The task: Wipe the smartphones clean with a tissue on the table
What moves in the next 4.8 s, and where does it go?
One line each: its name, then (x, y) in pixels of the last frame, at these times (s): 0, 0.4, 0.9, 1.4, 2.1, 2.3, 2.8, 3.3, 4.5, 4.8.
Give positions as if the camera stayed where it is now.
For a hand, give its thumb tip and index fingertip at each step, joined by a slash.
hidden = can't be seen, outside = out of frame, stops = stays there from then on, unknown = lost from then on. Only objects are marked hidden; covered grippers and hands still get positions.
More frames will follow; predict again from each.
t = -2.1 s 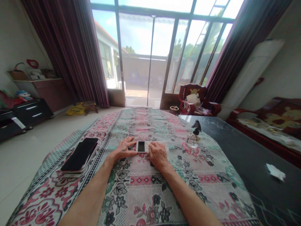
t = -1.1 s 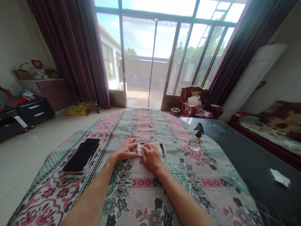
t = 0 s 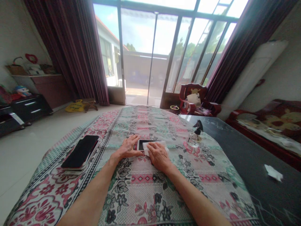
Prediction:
white tissue: (153, 148) (163, 147) (167, 146) (166, 143) (166, 142) (164, 142) (162, 139) (160, 140) (158, 138) (158, 138)
left hand: (141, 154)/(140, 138) (143, 153)/(143, 139) (138, 153)/(141, 138) (137, 154)/(139, 139) (157, 154)/(158, 141) (154, 151)/(156, 138) (150, 147)/(153, 135) stops
right hand: (149, 151)/(146, 145) (161, 147)/(157, 144) (164, 145)/(159, 144) (169, 142)/(164, 140) (169, 142)/(164, 139) (169, 141)/(165, 138) (167, 140)/(162, 137) (164, 140)/(162, 137) (159, 141)/(156, 139) (160, 141)/(157, 139)

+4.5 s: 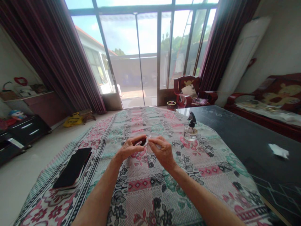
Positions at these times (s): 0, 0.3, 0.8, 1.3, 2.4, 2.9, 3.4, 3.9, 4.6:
white and pink smartphone: (141, 144) (142, 144) (141, 144) (141, 144) (130, 144) stops
white tissue: (149, 139) (149, 139) (148, 140) (148, 140) (133, 134) (133, 135) (134, 137) (132, 135) (138, 135)
left hand: (144, 149)/(146, 136) (144, 149)/(146, 137) (143, 149)/(146, 137) (143, 149)/(146, 137) (130, 139)/(134, 130) (130, 139)/(134, 130) (128, 139)/(133, 129) (130, 139)/(134, 130) (129, 137)/(133, 129)
right hand: (150, 142)/(147, 141) (151, 142)/(148, 140) (149, 143)/(146, 142) (150, 143)/(147, 142) (135, 133)/(133, 133) (135, 135)/(134, 135) (135, 137)/(134, 137) (134, 135)/(133, 136) (139, 133)/(138, 133)

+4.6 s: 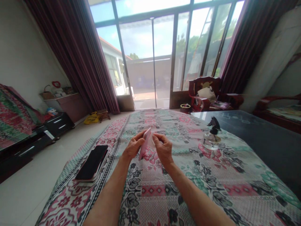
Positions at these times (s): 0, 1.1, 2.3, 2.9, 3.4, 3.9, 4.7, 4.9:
white and pink smartphone: (145, 144) (144, 145) (159, 150) (157, 158) (155, 157) stops
white tissue: (153, 138) (148, 137) (173, 147) (175, 148) (166, 158) (160, 178) (173, 152) (173, 150)
left hand: (144, 139)/(148, 131) (145, 140)/(149, 132) (164, 160)/(165, 143) (162, 172)/(171, 153) (145, 149)/(144, 149) (154, 152)/(156, 143) (162, 166)/(168, 149) (163, 168)/(165, 148)
right hand: (154, 136)/(153, 136) (150, 136)/(149, 136) (175, 141)/(175, 141) (176, 145)/(175, 144) (167, 153)/(164, 154) (160, 171)/(155, 176) (173, 150)/(171, 149) (175, 152)/(172, 147)

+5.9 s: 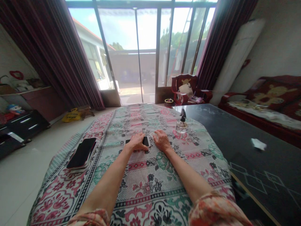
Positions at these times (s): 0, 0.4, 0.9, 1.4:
white tissue: (153, 136) (153, 136) (150, 135) (147, 135)
left hand: (147, 150)/(145, 139) (147, 150)/(147, 139) (142, 143)/(144, 131) (142, 143)/(146, 131)
right hand: (154, 136)/(153, 132) (154, 136)/(153, 136) (152, 133)/(150, 131) (149, 132)/(148, 131)

